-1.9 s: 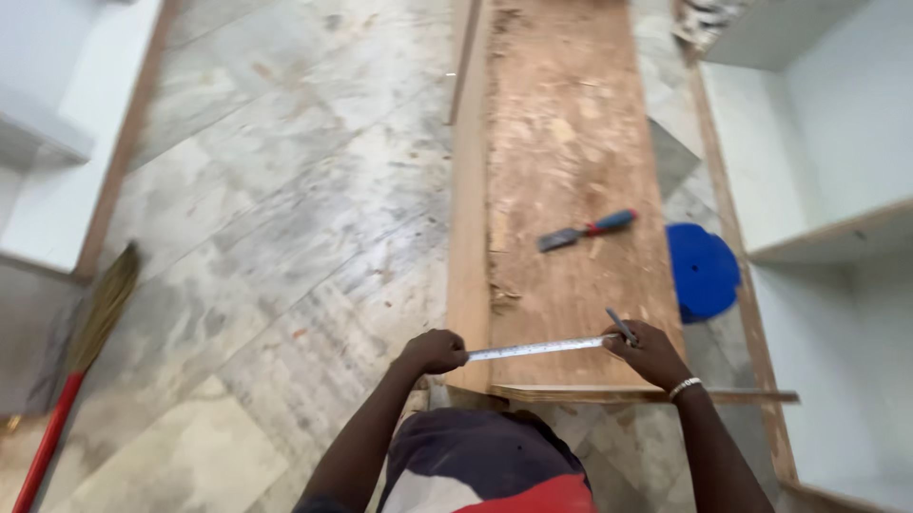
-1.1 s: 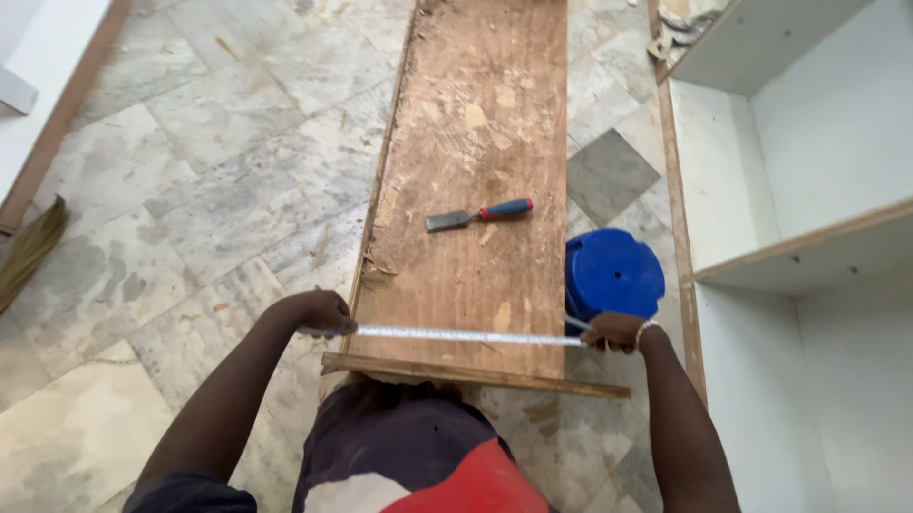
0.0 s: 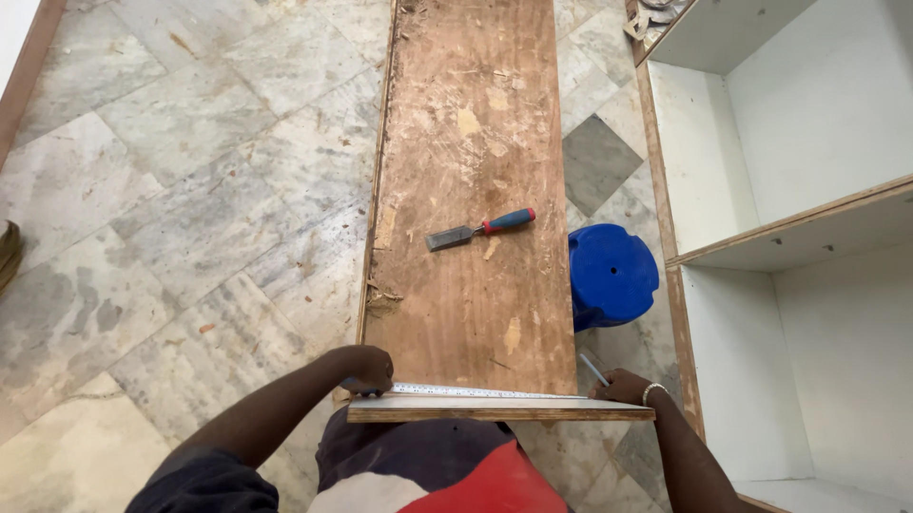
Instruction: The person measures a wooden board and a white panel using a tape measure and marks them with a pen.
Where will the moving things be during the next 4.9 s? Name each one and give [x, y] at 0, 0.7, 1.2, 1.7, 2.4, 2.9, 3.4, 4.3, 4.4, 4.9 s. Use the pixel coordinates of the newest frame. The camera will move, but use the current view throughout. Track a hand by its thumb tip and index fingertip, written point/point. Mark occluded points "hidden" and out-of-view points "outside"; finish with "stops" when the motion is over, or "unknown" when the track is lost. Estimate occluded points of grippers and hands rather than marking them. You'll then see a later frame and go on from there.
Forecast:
tape measure: [471, 392] [437, 398] [402, 404] [421, 418] [418, 425] [414, 419] [418, 417] [416, 416] [406, 412] [361, 432]
gray pen: [595, 370] [448, 315] [407, 358] [436, 370] [431, 387] [435, 393] [435, 396] [461, 412] [452, 406] [440, 399]
left hand: [388, 388]/[378, 394] [354, 401]/[352, 396] [341, 401]/[345, 398] [356, 416]/[356, 414] [348, 427]/[350, 429] [346, 418]/[350, 416] [342, 419]/[351, 413] [336, 422]/[346, 416] [324, 426]/[323, 426] [278, 449]/[284, 443]
right hand: [589, 395]/[592, 399] [426, 327]/[425, 326] [390, 359]/[399, 369] [411, 369]/[408, 376] [405, 382]/[403, 387] [409, 398]/[407, 393] [414, 392]/[413, 389] [455, 415]/[452, 410] [441, 405]/[439, 399] [426, 402]/[415, 398]

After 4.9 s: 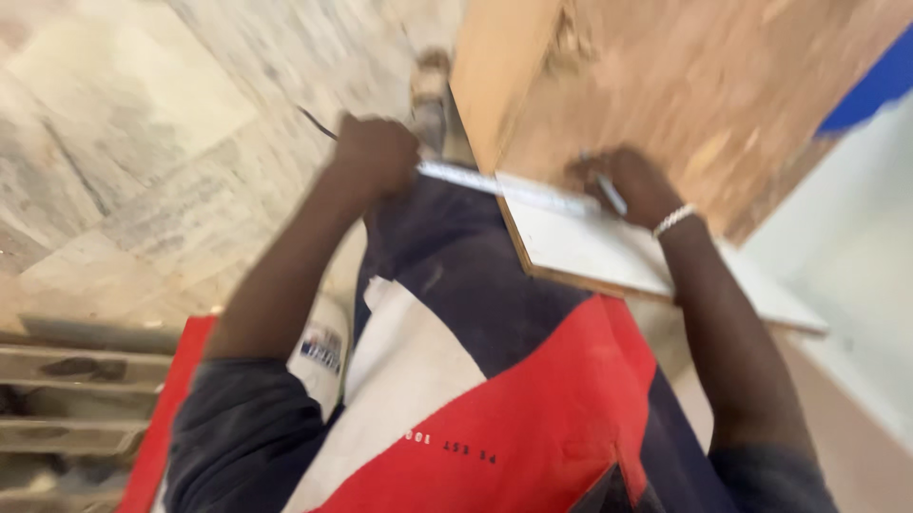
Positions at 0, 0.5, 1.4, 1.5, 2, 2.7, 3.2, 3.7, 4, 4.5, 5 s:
tape measure: [499, 187] [493, 113] [637, 58] [644, 59] [652, 157] [642, 216] [698, 237] [693, 231] [629, 203] [544, 194] [511, 186]
gray pen: [608, 190] [603, 104] [826, 86] [816, 99] [807, 170] [794, 276] [798, 287] [793, 267] [771, 254] [691, 263] [571, 208]
left hand: [401, 169]/[405, 162] [415, 120]/[410, 107] [484, 44]/[454, 40] [500, 45]/[462, 40] [566, 103]/[535, 91] [556, 180]/[525, 156] [646, 211]/[632, 194] [658, 210]/[635, 188] [573, 180]/[552, 155] [441, 151]/[432, 139] [425, 157]/[412, 157]
right hand: [586, 184]/[575, 173] [558, 124]/[558, 119] [765, 78]/[761, 64] [779, 85]/[771, 77] [784, 177]/[770, 185] [761, 259]/[756, 265] [785, 258]/[796, 260] [760, 244]/[761, 244] [737, 237]/[735, 234] [737, 270]/[673, 196] [565, 168]/[573, 160]

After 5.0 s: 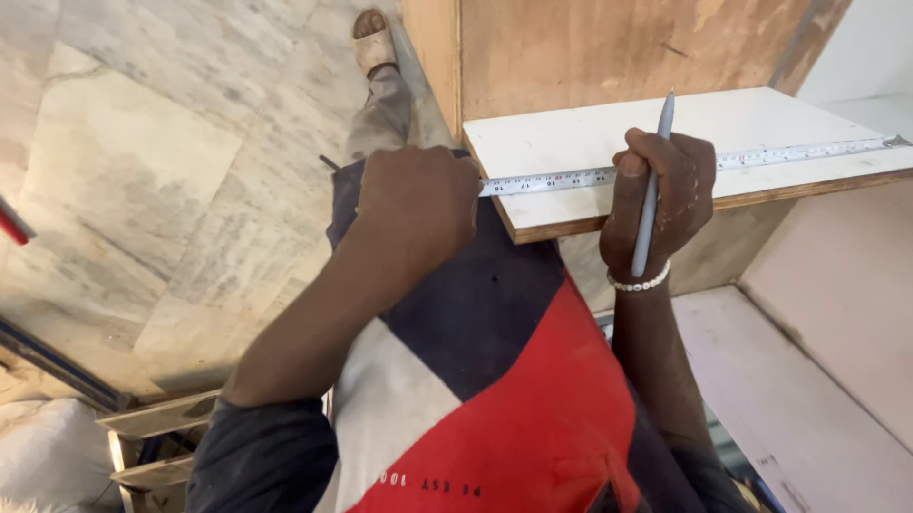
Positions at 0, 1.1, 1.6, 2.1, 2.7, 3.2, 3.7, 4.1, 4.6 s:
tape measure: [571, 180] [561, 182] [566, 181] [564, 183] [600, 112] [599, 106] [608, 124] [597, 114] [560, 114]
gray pen: [653, 185] [635, 204] [641, 204] [637, 209] [643, 211] [632, 197] [658, 201] [646, 199] [667, 139]
left hand: [472, 190]/[458, 194] [454, 190]/[445, 193] [461, 189]/[448, 189] [460, 186]/[442, 192] [452, 115]/[450, 105] [446, 123]/[427, 120] [458, 131]/[451, 121] [441, 135]/[444, 118] [441, 127]/[443, 115]
right hand: [630, 147]/[634, 132] [616, 192]/[614, 179] [633, 198]/[644, 146] [630, 204]/[631, 158] [638, 194]/[634, 162] [623, 184]/[620, 153] [654, 182]/[646, 155] [643, 183]/[636, 154] [646, 98]/[615, 88]

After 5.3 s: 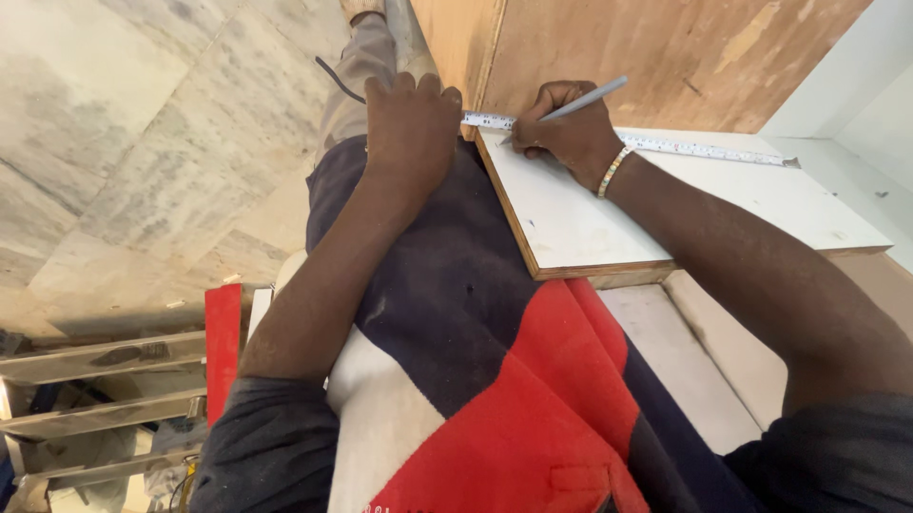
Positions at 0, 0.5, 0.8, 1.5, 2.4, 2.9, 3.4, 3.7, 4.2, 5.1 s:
tape measure: [635, 141] [630, 150] [634, 155] [638, 150] [569, 138] [603, 108] [389, 145] [344, 157] [558, 172] [495, 57]
gray pen: [568, 107] [569, 120] [573, 122] [575, 117] [612, 120] [710, 283] [685, 264] [701, 252] [688, 228] [537, 104]
left hand: [441, 118]/[443, 109] [445, 124]/[446, 116] [445, 125]/[447, 116] [453, 126]/[451, 111] [465, 127]/[449, 119] [472, 101]/[455, 95] [398, 161]/[381, 113] [389, 171]/[352, 103] [571, 210]/[595, 120] [474, 106]/[541, 10]
right hand: [514, 131]/[530, 129] [515, 140]/[532, 140] [519, 143]/[533, 143] [521, 140]/[537, 137] [585, 105]/[579, 84] [686, 209]/[689, 201] [721, 196]/[696, 177] [729, 193]/[707, 171] [711, 169]/[719, 127] [522, 77]/[534, 62]

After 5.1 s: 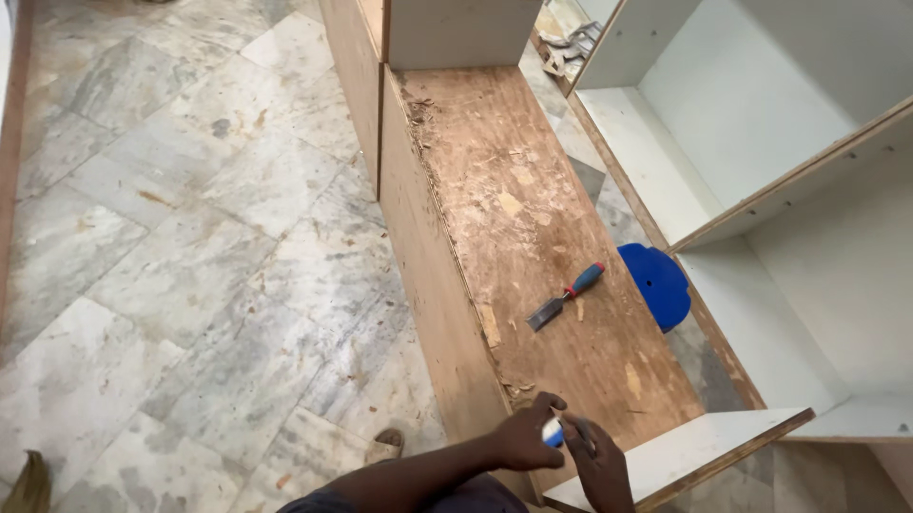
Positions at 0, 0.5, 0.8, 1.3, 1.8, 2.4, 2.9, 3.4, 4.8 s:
tape measure: [553, 432] [553, 453] [589, 442] [598, 493] outside [580, 505] [582, 499] [593, 496] [509, 402]
gray pen: [586, 440] [615, 454] [696, 470] outside outside outside outside outside [634, 468]
left hand: [560, 460]/[560, 405] [563, 474]/[562, 446] [552, 428]/[548, 423] [583, 476]/[583, 475] outside [568, 502]/[568, 508] [561, 493]/[561, 497] [580, 480]/[576, 480] [514, 418]/[509, 412]
right hand: [570, 433]/[571, 422] [574, 459]/[590, 476] [655, 461]/[673, 490] outside outside [595, 510]/outside [602, 512]/outside [613, 512]/outside [623, 430]/[622, 433]

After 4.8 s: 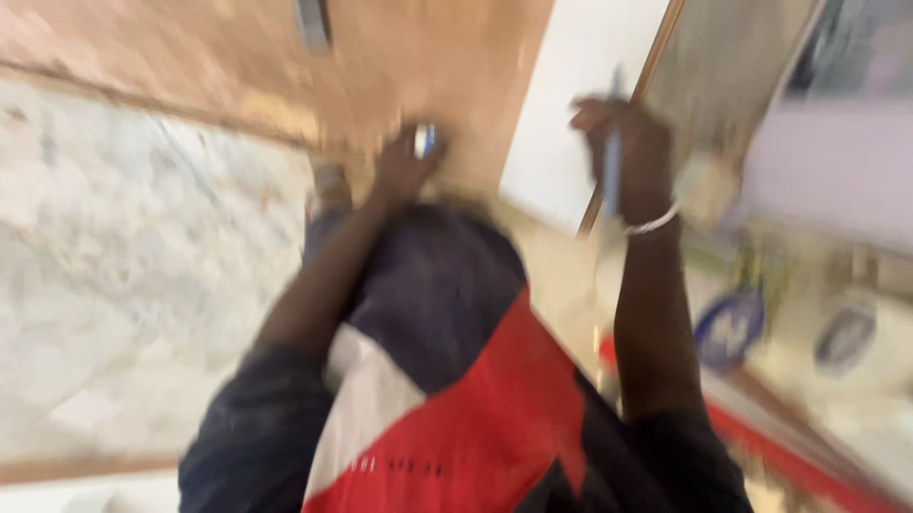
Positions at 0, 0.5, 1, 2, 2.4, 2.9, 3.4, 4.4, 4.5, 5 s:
tape measure: [425, 140] [401, 124] [485, 110] [616, 49] [617, 34] [625, 41] outside outside outside outside
gray pen: [613, 154] [568, 98] [571, 93] [660, 3] outside outside outside outside outside outside
left hand: [443, 154]/[432, 147] [427, 124]/[407, 120] [531, 113]/[492, 87] [633, 58]/[590, 13] [642, 48]/[604, 11] [651, 25]/[606, 21] outside outside outside outside
right hand: [583, 117]/[581, 116] [539, 52]/[550, 59] [541, 62]/[553, 63] [618, 50]/[627, 14] [620, 41]/outside outside outside outside outside outside

